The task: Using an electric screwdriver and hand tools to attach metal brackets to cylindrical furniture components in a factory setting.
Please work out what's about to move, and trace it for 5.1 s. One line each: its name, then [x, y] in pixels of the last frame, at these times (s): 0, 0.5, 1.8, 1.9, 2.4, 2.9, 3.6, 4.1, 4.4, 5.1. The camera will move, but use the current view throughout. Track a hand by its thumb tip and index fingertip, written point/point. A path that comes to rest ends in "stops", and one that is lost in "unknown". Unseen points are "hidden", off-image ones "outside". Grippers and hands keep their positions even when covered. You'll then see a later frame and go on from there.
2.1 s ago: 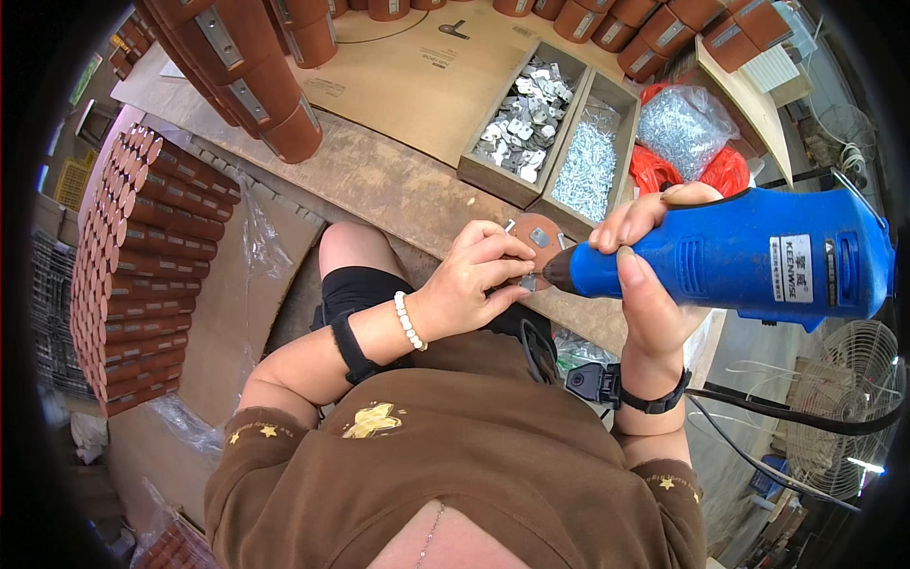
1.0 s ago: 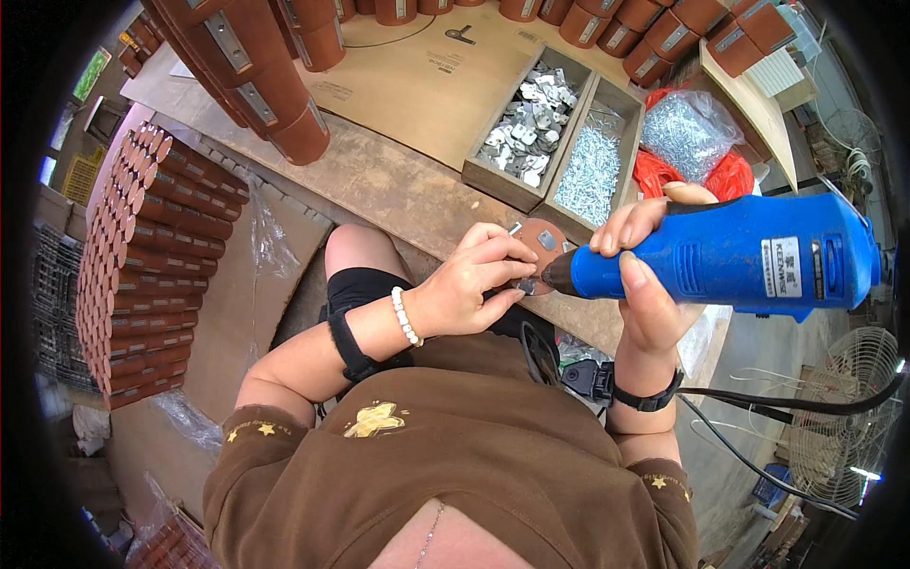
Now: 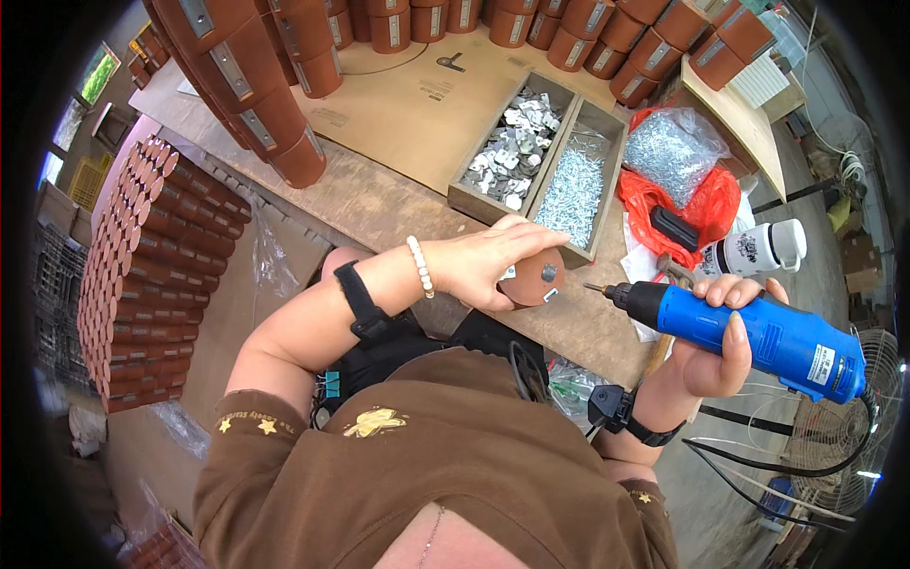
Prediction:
blue electric screwdriver: [739, 330] [750, 341] [737, 347] [737, 355] [738, 351] [744, 358] [734, 352] [732, 347] [733, 347] [729, 340]
brown cylindrical furniture leg: [530, 277] [524, 290] [524, 290] [524, 290] [524, 290] [534, 276] [525, 273] [524, 267] [528, 271] [517, 262]
small metal bracket: [549, 272] [547, 272] [547, 272] [547, 272] [547, 272] [544, 272] [537, 272] [532, 271] [527, 273] [516, 277]
small silver screw: hidden hidden [559, 281] [560, 285] [562, 278] [578, 277] [568, 283] [559, 284] [563, 287] [552, 287]
left hand: [512, 301]/[570, 236] [551, 205]/[556, 196] [550, 294]/[552, 281] [553, 293]/[552, 285] [565, 310]/[578, 259] [525, 292]/[554, 225] [515, 294]/[545, 263] [522, 291]/[538, 264] [524, 291]/[527, 271] [512, 288]/[514, 268]
right hand: [736, 329]/[778, 273] [742, 338]/[782, 290] [753, 364]/[800, 293] [743, 375]/[802, 301] [750, 367]/[795, 302] [767, 375]/[804, 320] [758, 366]/[795, 306] [752, 359]/[787, 299] [752, 360]/[787, 301] [743, 349]/[781, 285]

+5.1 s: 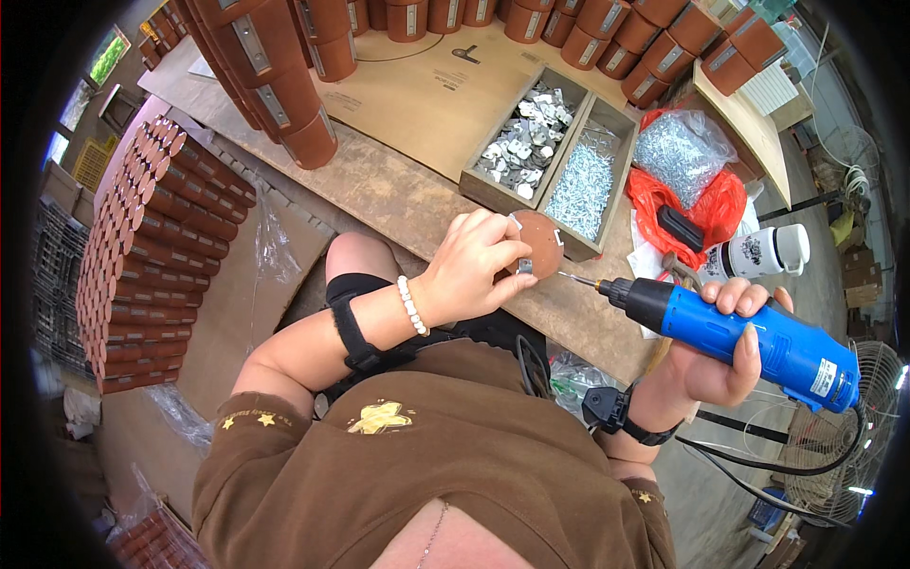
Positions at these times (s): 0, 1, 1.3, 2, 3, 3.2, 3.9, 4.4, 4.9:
blue electric screwdriver: [737, 333] [723, 319] hidden hidden [738, 328] [737, 328] [733, 323] [726, 313] [704, 279]
brown cylindrical furniture leg: [530, 248] [532, 248] [531, 247] [531, 247] [537, 246] [531, 245] [497, 230] stops
small metal bracket: [525, 266] [526, 271] [523, 273] [523, 272] [551, 247] [550, 244] [501, 207] stops
small silver screw: [564, 275] [547, 272] hidden hidden [570, 257] [570, 257] [565, 267] [556, 266] [513, 256]
left hand: [521, 277]/[524, 256] [513, 285]/[522, 269] [514, 283]/[525, 259] [517, 282]/[518, 259] [553, 275]/[552, 224] [533, 285]/[541, 220] [492, 271]/[498, 241] [512, 272]/[498, 248] [505, 263]/[497, 252]
right hand: [750, 342]/[787, 281] [721, 317]/[763, 259] unknown

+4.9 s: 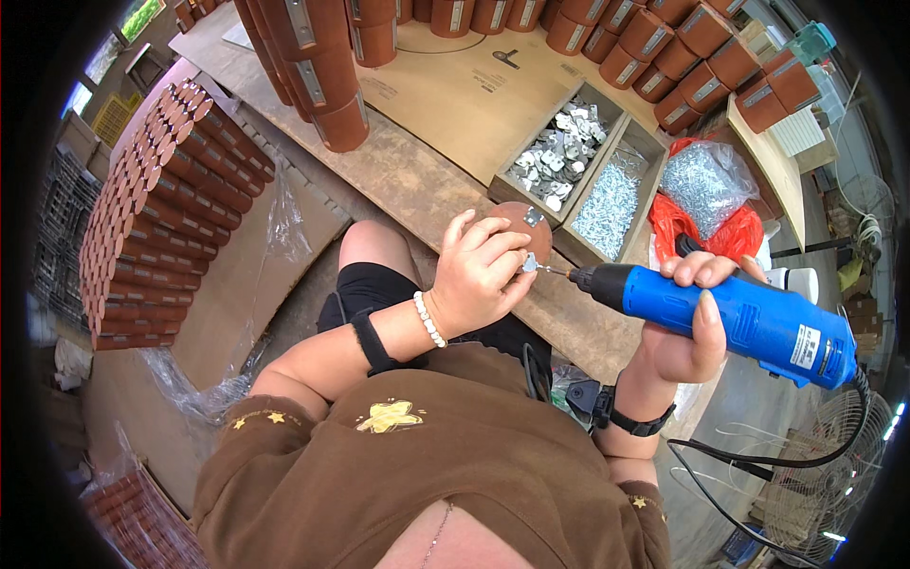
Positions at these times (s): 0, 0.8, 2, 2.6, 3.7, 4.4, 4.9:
blue electric screwdriver: [722, 313] [716, 268] [693, 188] [693, 192] [617, 225] [727, 217] [585, 110]
brown cylindrical furniture leg: [518, 238] [517, 236] [516, 235] [516, 233] hidden hidden [504, 251]
wooden-handled claw hammer: hidden hidden hidden hidden [716, 352] [716, 352] [686, 335]
left hand: [527, 272]/[521, 260] [526, 270]/[519, 260] [527, 277]/[519, 263] [526, 274]/[519, 262] [597, 311]/[594, 157] [630, 278]/[659, 204] [544, 164]/[545, 127]
right hand: [709, 305]/[756, 253] [633, 244]/[705, 193] [588, 198]/[632, 144] [593, 195]/[635, 147] [688, 202]/[645, 175] [675, 230]/[694, 190] [666, 357]/[677, 357]

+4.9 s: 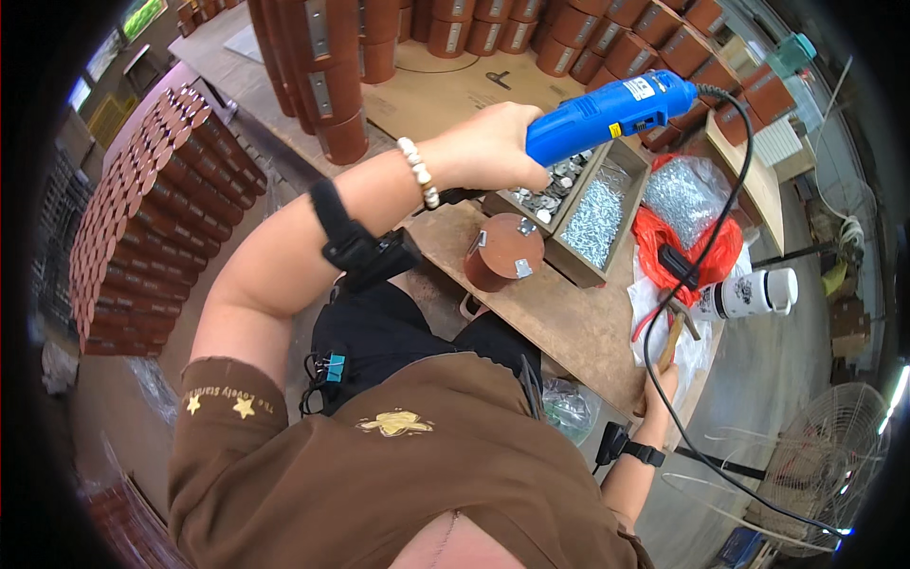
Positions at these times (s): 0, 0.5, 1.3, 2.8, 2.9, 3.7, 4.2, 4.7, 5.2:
blue electric screwdriver: [576, 128] [617, 54] outside [562, 42] [564, 45] [631, 122] [638, 135] [707, 139] [747, 352]
wooden-handled claw hammer: [671, 341] [606, 292] [624, 224] [611, 266] [622, 267] [656, 316] [662, 322] stops
small metal bracket: [525, 228] [525, 228] [525, 228] [525, 228] [525, 228] [525, 228] [525, 228] [525, 228] [527, 252]
left hand: [539, 178]/[539, 144] [604, 122]/[595, 79] [535, 62]/[524, 31] [565, 117]/[555, 71] [564, 123]/[557, 75] [620, 192]/[611, 160] [671, 164]/[656, 159] [700, 195]/[671, 154] [670, 340]/[721, 290]
right hand: [653, 363]/[663, 363] [600, 349]/[621, 334] [599, 310]/[615, 303] [592, 316]/[602, 309] [599, 318]/[608, 312] [641, 339]/[647, 341] [611, 310]/[615, 296] [701, 291]/[652, 315] [725, 339]/[753, 283]

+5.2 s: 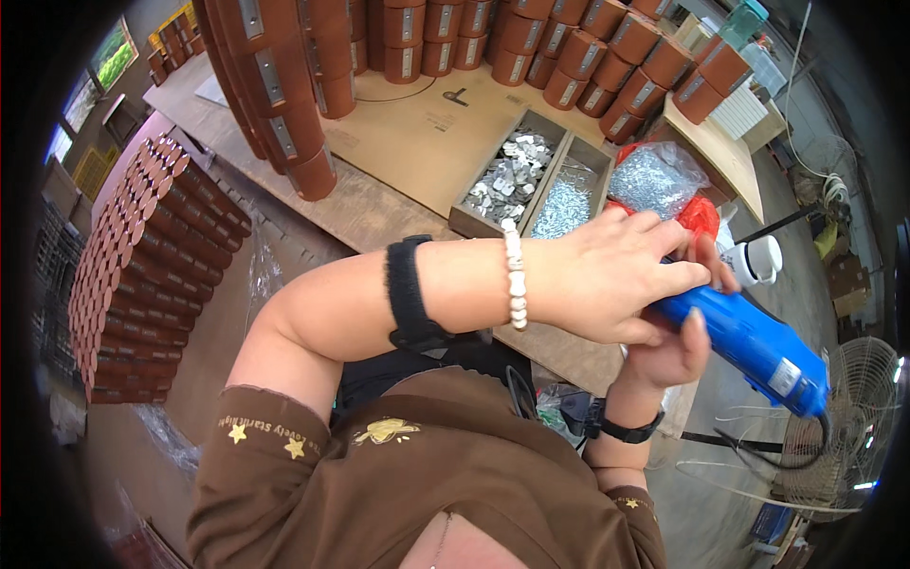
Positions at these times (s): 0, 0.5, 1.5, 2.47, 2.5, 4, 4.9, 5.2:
blue electric screwdriver: [725, 327] [762, 379] [748, 362] [744, 371] [744, 371] [694, 345] [695, 348] [702, 344]
brown cylindrical furniture leg: [481, 273] [487, 271] [529, 290] [526, 280] stops
left hand: [642, 327]/[686, 269] [505, 300]/[469, 244] [507, 308]/[570, 268] [543, 231]/[545, 228] [545, 231]/[547, 228] [522, 303]/[531, 299] [532, 314]/[537, 316] [540, 300]/[550, 293]
right hand: [697, 318]/[722, 256] [781, 377]/[799, 333] [757, 360]/[768, 314] [745, 367]/[760, 319] [745, 367]/[761, 318] [717, 354]/[757, 291] [690, 370]/[747, 280] [717, 367]/[751, 287]

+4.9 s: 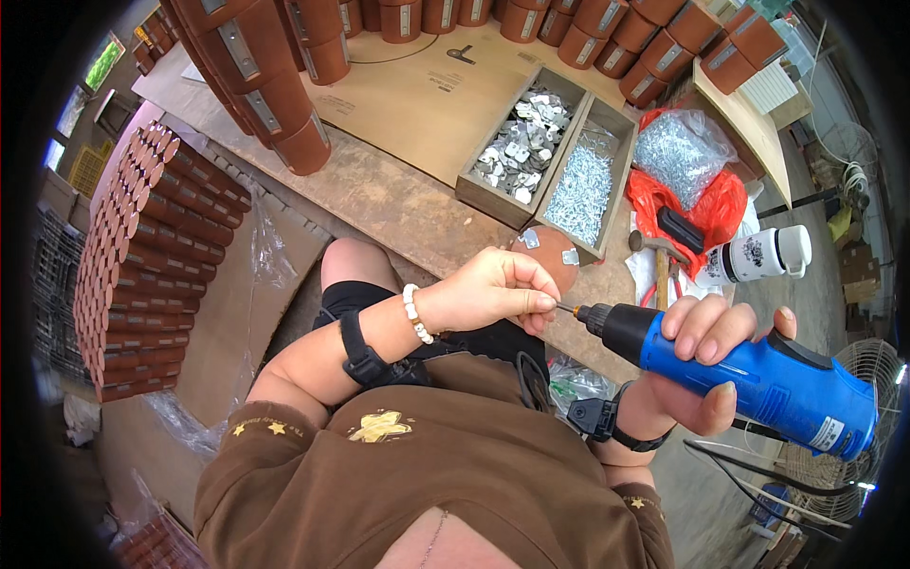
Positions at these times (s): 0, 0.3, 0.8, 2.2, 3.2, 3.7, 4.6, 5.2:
blue electric screwdriver: [732, 370] [738, 361] [752, 367] [727, 354] [717, 332] [715, 329] [724, 272] [726, 255]
small silver screw: [555, 303] [566, 294] [589, 294] [559, 300] [547, 283] [547, 281] hidden hidden
left hand: [549, 302]/[554, 303] [559, 285]/[569, 276] [501, 136]/[497, 131] [521, 298]/[533, 273] [526, 303]/[537, 280] stops
right hand: [726, 399]/[795, 296] [751, 392]/[797, 302] [765, 384]/[807, 317] [741, 365]/[781, 293] [688, 321]/[745, 246] [657, 307]/[731, 239] [615, 258]/[668, 196] [600, 251]/[647, 201]

